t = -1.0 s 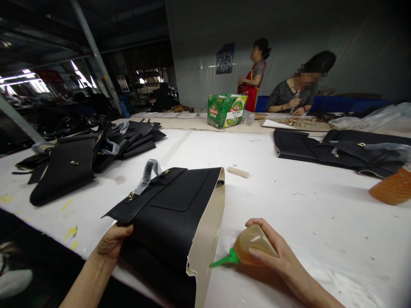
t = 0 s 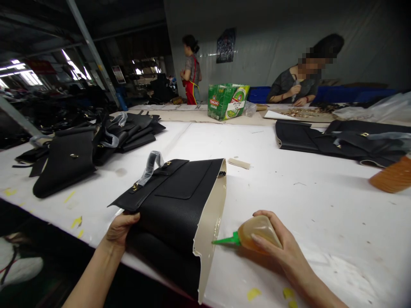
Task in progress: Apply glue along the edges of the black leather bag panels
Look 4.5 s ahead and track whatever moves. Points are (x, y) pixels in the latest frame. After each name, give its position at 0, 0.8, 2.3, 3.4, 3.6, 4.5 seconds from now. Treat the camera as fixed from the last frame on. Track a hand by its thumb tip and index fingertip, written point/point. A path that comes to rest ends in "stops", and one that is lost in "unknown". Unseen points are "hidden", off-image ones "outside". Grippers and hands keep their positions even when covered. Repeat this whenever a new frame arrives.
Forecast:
glue squeeze bottle with green nozzle: (256, 234) (255, 255) (257, 248) (258, 228) (260, 230) (258, 223)
black leather bag with pocket and wrapped handle: (177, 210) (177, 211) hidden (165, 214) (167, 216) (170, 214)
right hand: (254, 232)/(257, 218) (251, 257)/(256, 239) (257, 242)/(257, 229) (257, 222)/(259, 215) (257, 225)/(260, 217) (255, 221)/(257, 211)

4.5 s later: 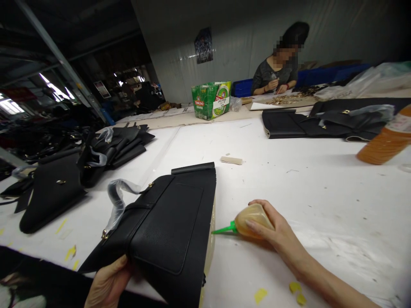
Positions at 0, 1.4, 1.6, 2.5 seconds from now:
glue squeeze bottle with green nozzle: (252, 222) (247, 219) (246, 225) (241, 233)
left hand: (124, 252)/(124, 238) (123, 248)/(123, 231) stops
right hand: (247, 221)/(250, 209) (243, 218)/(245, 205) (242, 225)/(242, 211) (240, 229)/(239, 213)

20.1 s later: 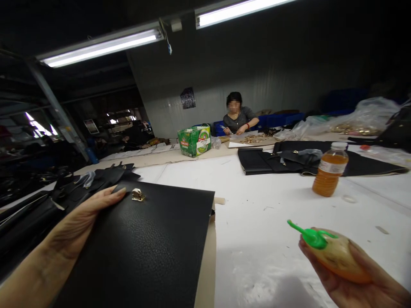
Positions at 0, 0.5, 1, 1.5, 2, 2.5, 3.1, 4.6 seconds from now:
glue squeeze bottle with green nozzle: (337, 255) (334, 267) (334, 256) (288, 251) (256, 212) (253, 210) (256, 212) (256, 219)
black leather bag panel with gold clasp: (151, 248) (184, 258) (159, 268) (170, 248) (174, 242) (175, 241) (176, 243) (173, 248)
left hand: (135, 199)/(136, 191) (162, 248)/(170, 238) (116, 234)/(124, 227) (177, 197)/(180, 198) (176, 197)/(180, 200) (176, 198)/(180, 201) (176, 198)/(180, 201) (174, 203)/(177, 207)
right hand: (346, 243)/(330, 234) (337, 255)/(324, 243) (339, 249)/(328, 234) (284, 245)/(286, 229) (252, 210)/(257, 202) (249, 209)/(255, 203) (252, 208)/(256, 203) (252, 214)/(256, 209)

